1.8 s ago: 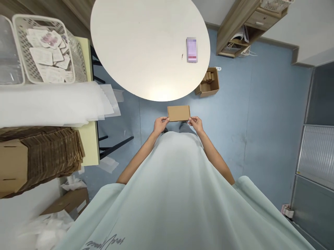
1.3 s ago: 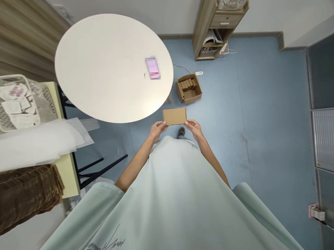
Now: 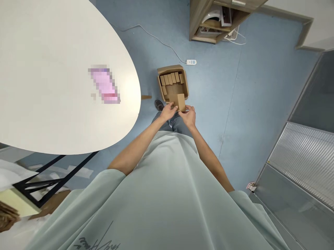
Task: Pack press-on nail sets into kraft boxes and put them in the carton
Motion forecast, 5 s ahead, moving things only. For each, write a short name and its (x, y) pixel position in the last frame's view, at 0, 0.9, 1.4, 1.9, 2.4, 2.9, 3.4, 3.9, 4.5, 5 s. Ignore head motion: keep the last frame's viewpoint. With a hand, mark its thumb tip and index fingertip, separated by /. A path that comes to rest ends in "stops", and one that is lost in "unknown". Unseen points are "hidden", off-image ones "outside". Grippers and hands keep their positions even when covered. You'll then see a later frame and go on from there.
small kraft box: (181, 102) (170, 88) (167, 88) (167, 89) (167, 89) (167, 89) (167, 89) hidden hidden hidden
right hand: (177, 111)/(182, 106) (171, 95)/(172, 95) (167, 94)/(169, 94) (168, 96)/(168, 94) (176, 101)/(177, 100) (190, 95)/(191, 95) (165, 122)/(166, 113) (44, 211)/(62, 187) outside outside

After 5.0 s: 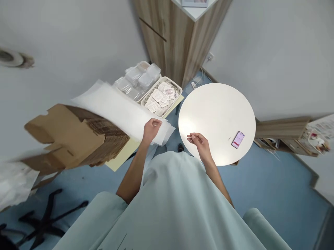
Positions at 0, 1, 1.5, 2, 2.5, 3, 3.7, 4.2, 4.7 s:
press-on nail card: hidden hidden (199, 128) (207, 138) (201, 136) (200, 132) (198, 136) (202, 130) (201, 132)
left hand: (161, 122)/(159, 123) (157, 106)/(158, 107) (197, 123)/(191, 124) (209, 131)/(208, 130) (208, 131)/(204, 124) (200, 128)/(197, 121) (201, 132)/(205, 127) (205, 133)/(203, 124) (200, 131)/(197, 126)
right hand: (192, 135)/(189, 136) (193, 132)/(191, 132) (205, 131)/(202, 134) (212, 140)/(207, 145) (201, 139)/(201, 141) (205, 137)/(202, 140) (204, 137)/(199, 141) (199, 136)/(200, 138) (206, 136)/(205, 139)

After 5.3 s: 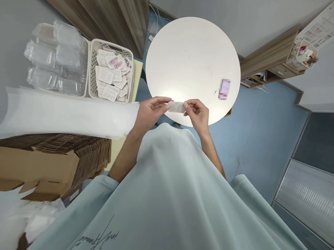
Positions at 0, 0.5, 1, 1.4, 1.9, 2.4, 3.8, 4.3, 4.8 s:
press-on nail card: (177, 107) (177, 106) (174, 98) (176, 100) (177, 103) (174, 100) (173, 99) (173, 102) (180, 102)
left hand: (174, 104)/(171, 100) (174, 101)/(173, 101) (175, 110)/(170, 90) (177, 111)/(174, 91) (173, 105)/(169, 84) (171, 97)/(168, 90) (170, 97)/(174, 100) (172, 105)/(172, 95) (173, 104)/(168, 96)
right hand: (183, 102)/(184, 105) (184, 106)/(182, 107) (182, 105)/(181, 105) (182, 101)/(184, 94) (177, 107)/(179, 103) (172, 105)/(176, 108) (168, 113)/(174, 108) (168, 115)/(171, 110) (180, 109)/(181, 113)

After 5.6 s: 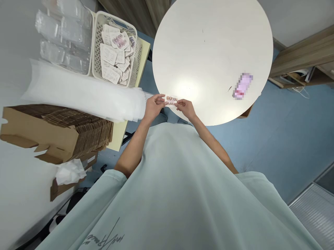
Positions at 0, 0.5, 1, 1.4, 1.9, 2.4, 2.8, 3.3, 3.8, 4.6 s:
press-on nail card: (171, 101) (170, 96) (169, 95) (169, 95) (169, 95) (169, 95) (169, 95) (169, 95) (169, 95) hidden
clear hinged plastic case: hidden hidden hidden hidden (48, 28) (88, 47) (128, 66) (174, 93) (186, 105) (172, 99)
left hand: (166, 103)/(165, 97) (161, 97)/(162, 92) (128, 80)/(131, 75) (61, 43)/(51, 36) (75, 41)/(47, 23) unknown
right hand: (172, 103)/(176, 104) (173, 100)/(175, 100) (149, 84)/(152, 85) (96, 56)/(106, 58) (88, 57)/(102, 60) (80, 50)/(104, 57) (122, 70)/(136, 67) (170, 100)/(177, 82) (182, 109)/(185, 97) (176, 108)/(179, 96)

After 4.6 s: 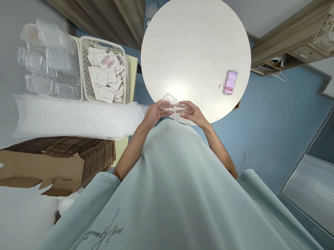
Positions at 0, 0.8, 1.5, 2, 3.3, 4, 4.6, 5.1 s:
press-on nail card: hidden (167, 102) (168, 104) (181, 102) (176, 121) (179, 123) (179, 116) (175, 109)
clear hinged plastic case: (173, 108) (136, 111) (131, 117) (163, 110) (176, 115) (180, 115) (180, 108) (175, 109)
left hand: (165, 98)/(170, 104) (130, 103)/(135, 106) (125, 110)/(131, 111) (159, 102)/(163, 103) (172, 104)/(175, 104) (174, 113)/(176, 117) (173, 113)/(175, 115) (170, 106)/(172, 105)
right hand: (180, 116)/(178, 104) (167, 104)/(168, 98) (169, 105)/(171, 102) (182, 103)/(186, 101) (180, 112)/(181, 111) (185, 95)/(185, 102) (189, 90)/(187, 95) (179, 117)/(180, 112)

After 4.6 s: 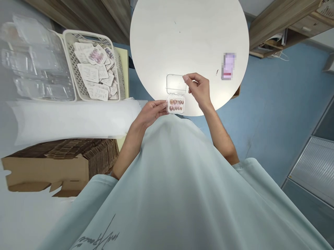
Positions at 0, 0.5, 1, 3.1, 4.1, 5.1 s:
press-on nail card: (176, 105) (172, 97) (171, 94) (158, 91) (149, 92) (149, 92)
clear hinged plastic case: (176, 95) (172, 96) (171, 94) (158, 91) (149, 92) (149, 92)
left hand: (170, 102)/(172, 104) (166, 94)/(168, 94) (164, 92)/(167, 93) (154, 97)/(155, 92) (121, 120)/(111, 117) (108, 126)/(107, 126)
right hand: (184, 73)/(183, 81) (176, 105)/(177, 101) (178, 101)/(178, 99) (161, 97)/(159, 94) (108, 116)/(110, 115) (102, 111)/(109, 105)

